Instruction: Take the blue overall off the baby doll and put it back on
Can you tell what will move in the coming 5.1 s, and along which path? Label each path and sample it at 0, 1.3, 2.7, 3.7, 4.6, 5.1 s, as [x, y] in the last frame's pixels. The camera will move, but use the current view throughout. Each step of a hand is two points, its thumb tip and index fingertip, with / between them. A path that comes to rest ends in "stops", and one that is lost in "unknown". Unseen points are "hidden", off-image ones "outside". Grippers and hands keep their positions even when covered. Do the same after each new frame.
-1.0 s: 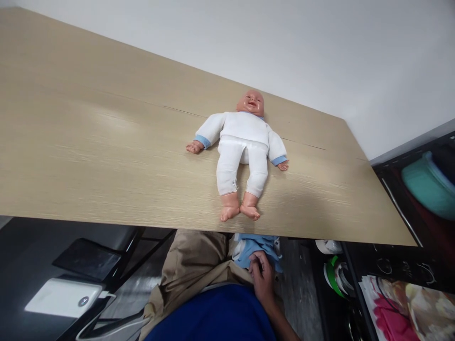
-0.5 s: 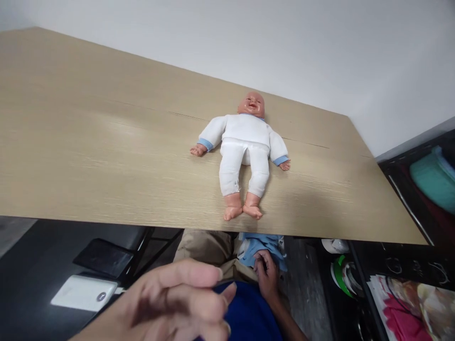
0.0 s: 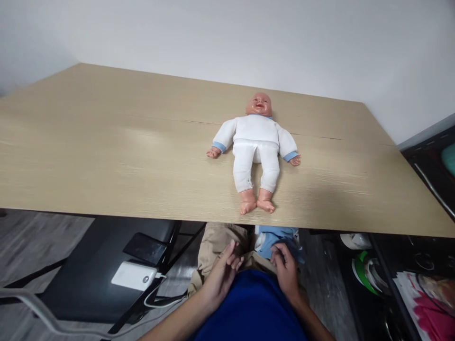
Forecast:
blue baby overall: [277, 243] [279, 245] [272, 159] [265, 140] [277, 132] [285, 114]
left hand: [239, 243]/[236, 247] [279, 315]/[279, 319] [270, 132]/[265, 123] [256, 124]/[260, 119] [250, 148]/[246, 144] [278, 128]/[278, 116]
right hand: [274, 249]/[271, 254] [298, 238]/[297, 242] [286, 141]/[292, 151] [281, 170]/[277, 171] unknown

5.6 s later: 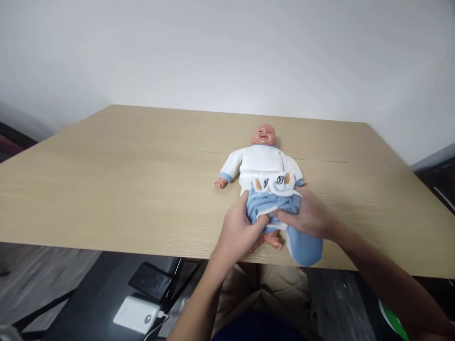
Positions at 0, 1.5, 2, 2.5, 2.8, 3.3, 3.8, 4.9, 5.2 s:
blue baby overall: [281, 210] [261, 231] [262, 227] [260, 209] [262, 207] [266, 209] [269, 214] [273, 209] [274, 208]
left hand: [265, 213]/[264, 203] [240, 233]/[240, 225] [242, 230]/[239, 216] [235, 204]/[238, 202] [238, 208]/[240, 194] [261, 204]/[262, 183] [275, 209]/[277, 197] [271, 211]/[274, 207] [262, 222]/[274, 217]
right hand: [274, 210]/[273, 209] [257, 228]/[254, 218] [260, 228]/[256, 215] [258, 223]/[250, 202] [269, 213]/[258, 191] [272, 209]/[265, 189] [284, 215]/[280, 208] [289, 201]/[276, 200] [293, 203]/[287, 204]

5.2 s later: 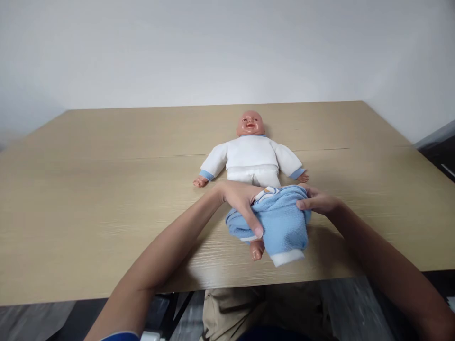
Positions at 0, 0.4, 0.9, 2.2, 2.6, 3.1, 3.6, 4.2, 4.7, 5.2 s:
blue baby overall: [272, 220] [273, 219] [276, 211] [275, 237] [280, 238] [282, 237] [276, 236] [268, 217] [257, 217] [259, 211]
left hand: [259, 245]/[274, 231] [259, 237]/[275, 223] [266, 223]/[274, 213] [271, 236]/[275, 226] [274, 243]/[280, 217] [269, 235]/[276, 217] [267, 240]/[270, 219] [262, 232]/[257, 222] [237, 215]/[234, 208] unknown
right hand: [295, 211]/[287, 209] [318, 249]/[285, 234] [319, 234]/[285, 223] [284, 249]/[287, 245] [292, 247]/[294, 236] [287, 242]/[287, 231] [281, 245]/[285, 238] [285, 228]/[282, 213] [284, 206]/[285, 202] [279, 191]/[278, 187]

